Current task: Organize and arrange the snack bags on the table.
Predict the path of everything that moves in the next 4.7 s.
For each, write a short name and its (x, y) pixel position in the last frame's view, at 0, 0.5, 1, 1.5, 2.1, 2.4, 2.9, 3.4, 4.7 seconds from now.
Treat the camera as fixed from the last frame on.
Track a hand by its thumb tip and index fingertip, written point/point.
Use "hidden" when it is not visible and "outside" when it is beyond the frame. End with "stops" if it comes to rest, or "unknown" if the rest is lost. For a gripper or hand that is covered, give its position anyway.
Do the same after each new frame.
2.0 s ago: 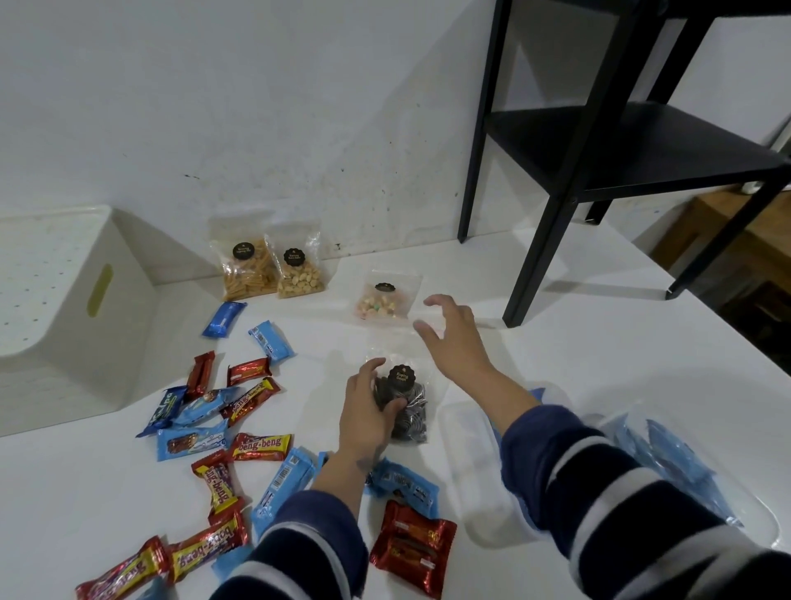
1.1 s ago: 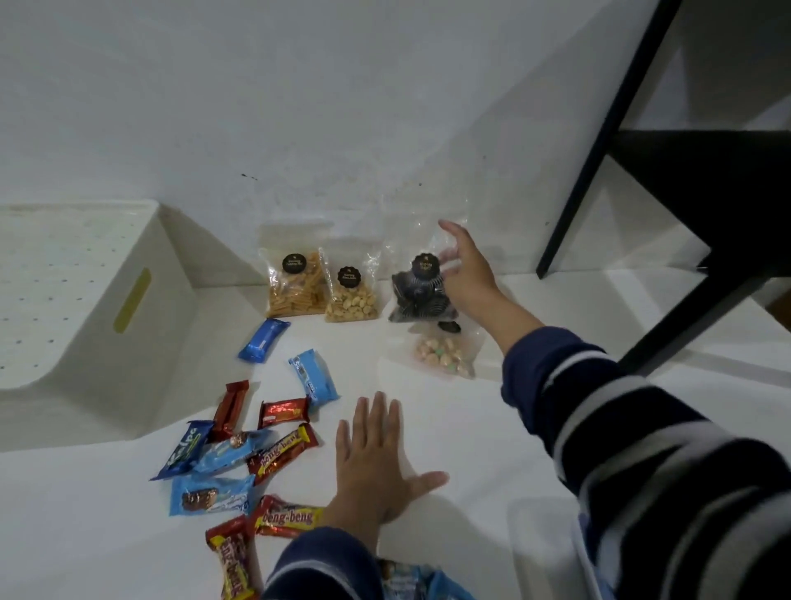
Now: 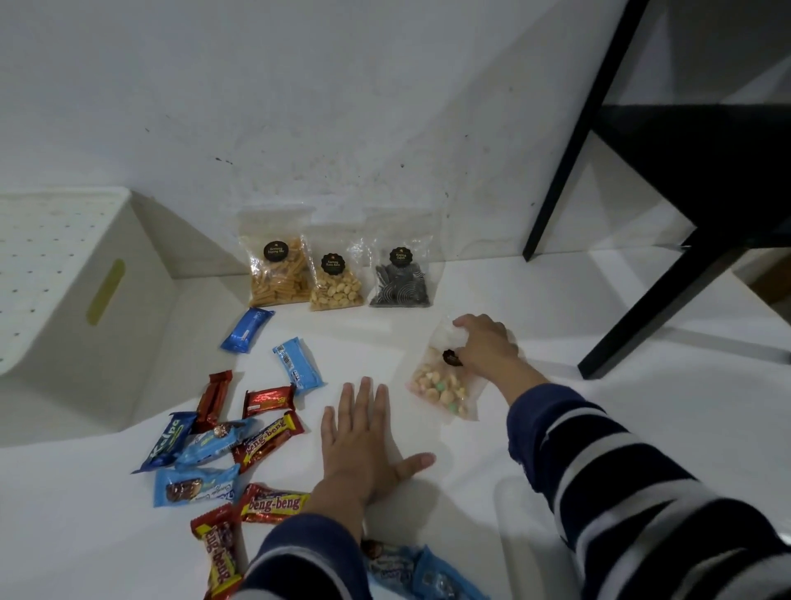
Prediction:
clear bag of pastel sweets: (445, 375) (461, 457) (474, 475) (480, 485) (491, 489) (490, 488) (492, 504) (486, 501) (495, 487)
left hand: (434, 452)/(380, 379) (459, 465)/(422, 394) (437, 480)/(440, 425) (439, 471)/(452, 428) (460, 471)/(471, 429) (464, 470)/(466, 424) (464, 404)/(471, 418) (459, 400)/(468, 413) (493, 401)/(496, 414)
right hand: (464, 349)/(456, 319) (479, 365)/(456, 363) (534, 403)/(511, 399) (513, 406)/(503, 407) (513, 398)/(498, 407) (508, 398)/(494, 408) (488, 414)/(483, 413) (514, 419)/(500, 408) (530, 400)/(512, 411)

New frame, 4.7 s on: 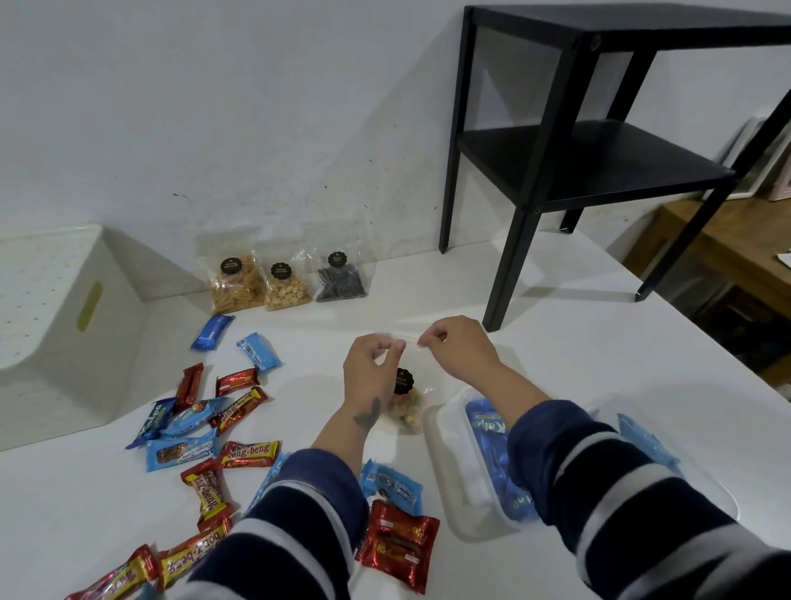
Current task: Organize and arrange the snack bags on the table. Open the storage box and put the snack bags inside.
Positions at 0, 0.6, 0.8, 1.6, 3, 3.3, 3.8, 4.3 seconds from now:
clear bag of pastel sweets: (407, 396) (397, 380) (405, 354) (381, 268) stops
white perforated box lid: (33, 291) (33, 291) (33, 291) (33, 291) (33, 291) (33, 291) (33, 291) (52, 322)
left hand: (400, 339)/(401, 346) (385, 380)/(375, 344) (373, 369)/(354, 347) (399, 405)/(360, 354) outside/(37, 580) outside outside outside
right hand: (428, 336)/(417, 346) (415, 389)/(399, 355) (429, 356)/(412, 318) (392, 264)/(388, 236) outside/(140, 582) outside outside outside/(40, 255)

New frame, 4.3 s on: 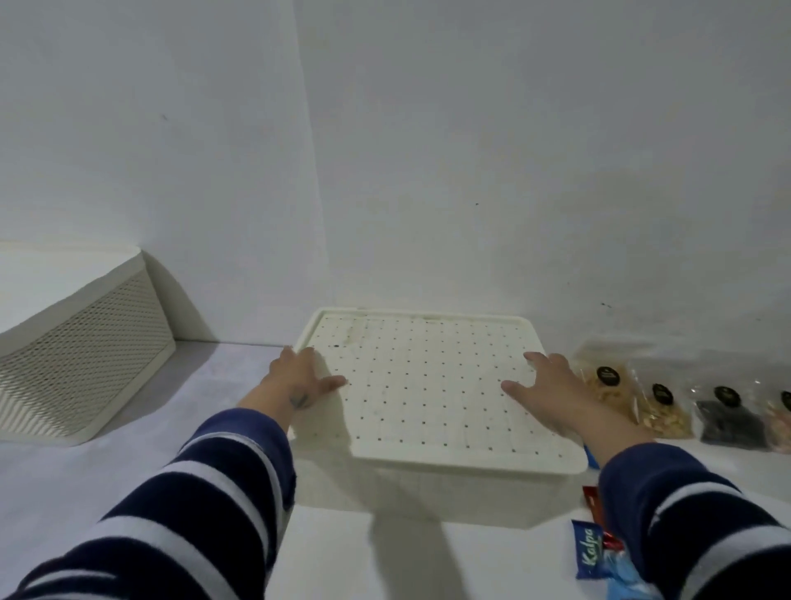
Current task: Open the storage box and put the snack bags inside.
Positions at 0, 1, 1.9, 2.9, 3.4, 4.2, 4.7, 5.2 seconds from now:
clear bag of orange snack sticks: (608, 386) (608, 386) (608, 386) (608, 386) (603, 390) (578, 342) (435, 332) (370, 385)
clear bag of pale nuts: (664, 409) (664, 409) (664, 409) (664, 409) (661, 410) (661, 363) (530, 330) (418, 389)
white perforated box lid: (429, 386) (406, 490) outside (469, 568) stops
left hand: (346, 377)/(312, 351) (251, 548)/(215, 461) outside outside/(646, 540) (624, 401)/(609, 376) (607, 353)/(587, 309) (449, 350)/(425, 301) (366, 392)/(355, 347)
right hand: (502, 378)/(525, 348) (497, 551)/(558, 499) outside outside/(745, 578) (698, 416)/(683, 392) (693, 357)/(685, 321) (554, 322)/(548, 282) (430, 387)/(429, 357)

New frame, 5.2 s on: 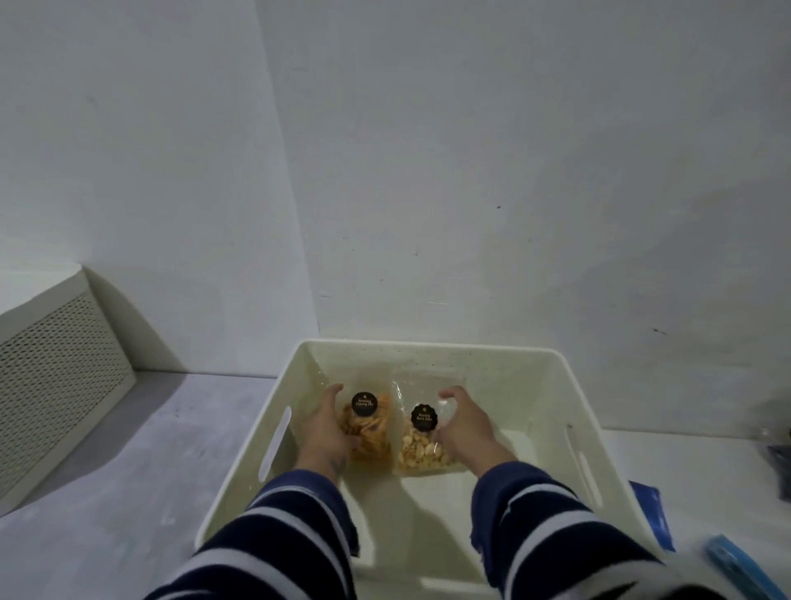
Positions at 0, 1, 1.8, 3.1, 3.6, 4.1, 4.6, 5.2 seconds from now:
clear bag of dark snacks: (781, 460) (781, 460) (790, 462) (558, 365) (454, 426) (465, 427) (478, 433) (478, 433)
clear bag of pastel sweets: outside outside outside (712, 363) (505, 425) (509, 430) (522, 431) (522, 431)
clear bag of pale nuts: (424, 437) hidden hidden (405, 419) stops
left hand: (358, 443)/(345, 384) (545, 415)/(534, 383) outside (573, 396)/(545, 328) (442, 449)/(434, 394) (441, 435)/(441, 388) (574, 438)/(554, 405) outside
right hand: (440, 436)/(437, 395) (633, 410)/(609, 388) outside (757, 361)/(741, 298) (530, 421)/(521, 394) (521, 428)/(522, 382) (671, 448)/(633, 407) outside

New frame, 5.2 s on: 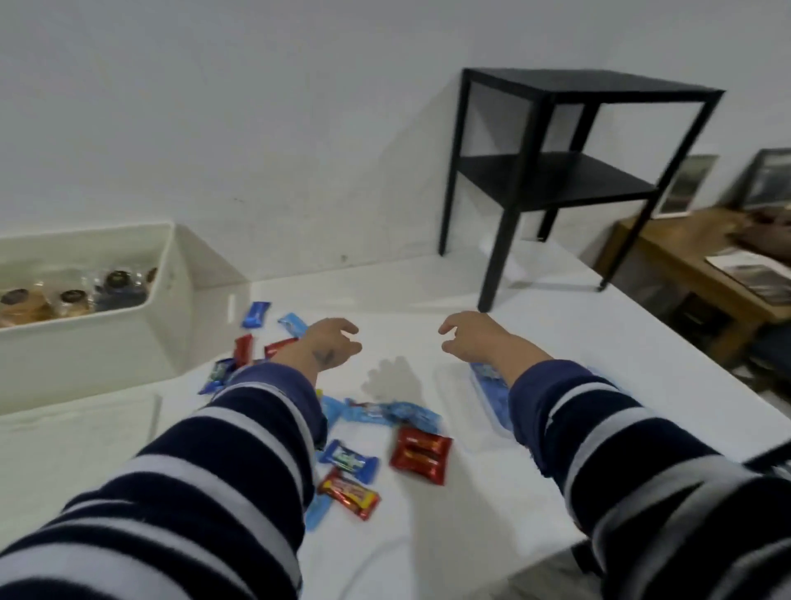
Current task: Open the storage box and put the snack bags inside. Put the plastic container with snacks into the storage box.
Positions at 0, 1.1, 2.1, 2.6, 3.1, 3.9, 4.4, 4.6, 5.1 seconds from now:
clear container of dark blue packets: (494, 393) (523, 386) (525, 422) (404, 348) (90, 281) hidden hidden hidden hidden
clear container of light blue packets: hidden (594, 400) (515, 377) (398, 302) (107, 227) (92, 315) (105, 315) (131, 312) (131, 309)
left hand: (359, 343)/(355, 332) (502, 407)/(484, 363) (508, 373)/(475, 347) (380, 293)/(353, 269) (63, 214)/(44, 187) (52, 320)/(63, 295) (62, 328)/(72, 299) (90, 325)/(92, 296) (93, 315)/(89, 291)
right hand: (447, 341)/(440, 328) (649, 420)/(631, 396) (541, 368)/(548, 344) (419, 288)/(431, 258) (129, 208)/(160, 175) (96, 318)/(135, 284) (122, 281)/(151, 250) (120, 281)/(151, 249) (116, 282)/(148, 249)

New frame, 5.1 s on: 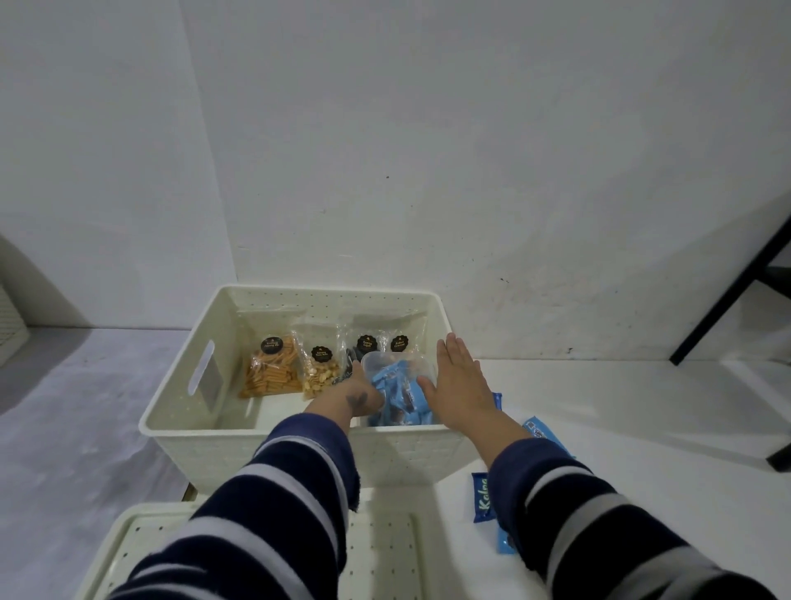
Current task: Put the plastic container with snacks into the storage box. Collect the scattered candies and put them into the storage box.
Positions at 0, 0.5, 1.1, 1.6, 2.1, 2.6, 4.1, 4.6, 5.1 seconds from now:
clear container of light blue packets: (399, 392) (418, 394) stops
handful of light blue and red candies: outside outside outside outside outside outside outside (539, 558) (272, 339)
handful of red and blue candies: outside outside outside outside outside outside outside (721, 533) (393, 338)
left hand: (379, 401)/(360, 363) (469, 379)/(470, 363) (646, 588)/(603, 547) outside outside/(577, 597) outside/(555, 573) outside (620, 593)/(563, 550) (302, 342)/(269, 320)
right hand: (419, 373)/(444, 336) (497, 404)/(491, 380) outside/(692, 573) outside outside/(653, 596) outside/(627, 580) outside (722, 554)/(705, 501) (394, 364)/(387, 341)

